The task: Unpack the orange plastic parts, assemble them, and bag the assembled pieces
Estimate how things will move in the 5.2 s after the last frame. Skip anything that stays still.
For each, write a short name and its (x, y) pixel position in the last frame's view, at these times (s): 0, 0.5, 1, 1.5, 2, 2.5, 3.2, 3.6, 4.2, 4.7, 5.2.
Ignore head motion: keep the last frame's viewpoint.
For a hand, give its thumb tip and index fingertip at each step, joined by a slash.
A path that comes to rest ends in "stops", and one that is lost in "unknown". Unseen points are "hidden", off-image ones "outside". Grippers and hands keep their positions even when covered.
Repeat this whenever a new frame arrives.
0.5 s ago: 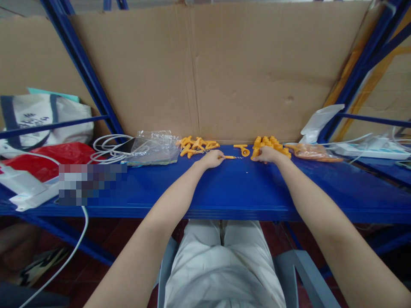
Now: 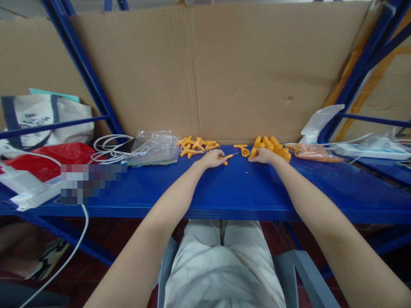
orange plastic sleeve: (252, 157) (251, 155) (248, 157) (244, 158) (242, 155) (243, 153) (241, 151) stops
left hand: (224, 159)/(224, 158) (226, 160)/(224, 163) (223, 160)/(223, 163) (221, 160)/(224, 158) (220, 157)/(218, 149) stops
right hand: (248, 159)/(250, 158) (251, 160)/(251, 158) (250, 160)/(250, 156) (246, 161)/(244, 156) (242, 157)/(241, 154) (244, 157)/(242, 150) (243, 149)/(242, 150) (241, 148)/(243, 150) (246, 140)/(243, 157) (242, 145)/(245, 156) (243, 150)/(242, 150)

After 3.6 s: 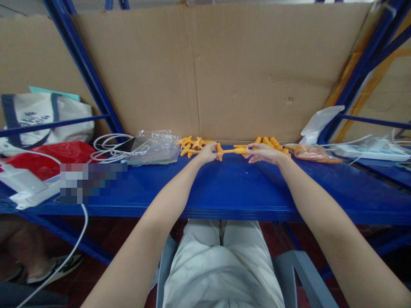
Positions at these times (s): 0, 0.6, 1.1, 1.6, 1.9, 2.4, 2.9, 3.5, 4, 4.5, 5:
left hand: (221, 155)/(221, 150) (221, 155)/(221, 150) (221, 156)/(221, 151) (221, 156)/(221, 151) (221, 157)/(221, 151) (221, 154)/(220, 149) (223, 155)/(221, 150) (226, 155)/(224, 153) (230, 156)/(226, 154) (226, 154)/(225, 149) (224, 151)/(222, 149)
right hand: (241, 148)/(243, 151) (246, 140)/(243, 157) (242, 145)/(245, 156) (243, 151)/(242, 150) (242, 149)/(245, 157) (240, 146)/(243, 148) (241, 146)/(246, 153) (245, 135)/(248, 145) (248, 137)/(247, 147) unknown

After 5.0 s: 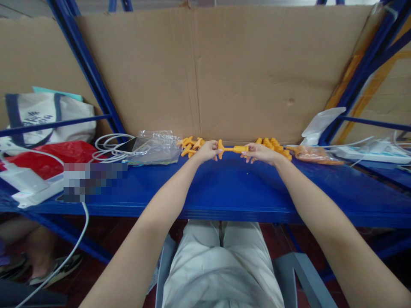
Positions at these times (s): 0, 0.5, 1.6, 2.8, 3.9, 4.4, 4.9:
orange T-handle corkscrew: (225, 150) (225, 152) (236, 143) (236, 147) stops
orange T-handle corkscrew: hidden hidden hidden hidden (203, 154) (210, 153) (214, 156)
orange plastic sleeve: hidden hidden hidden hidden (265, 149) (263, 148) (254, 155)
left hand: (224, 152)/(222, 149) (222, 153)/(221, 152) (217, 151)/(218, 149) (215, 152)/(218, 151) (205, 157)/(208, 153) (208, 155)/(214, 151) (211, 160)/(217, 157)
right hand: (238, 154)/(242, 153) (238, 155)/(240, 158) (243, 148)/(242, 140) (241, 155)/(238, 150) (261, 152)/(262, 146) (259, 153)/(259, 151) (249, 161)/(248, 156)

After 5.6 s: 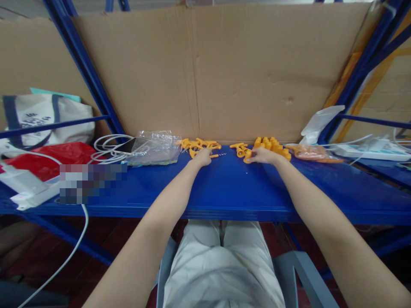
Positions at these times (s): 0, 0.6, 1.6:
right hand: (245, 160)/(247, 160) (246, 159)/(241, 154) (241, 156)/(238, 152)

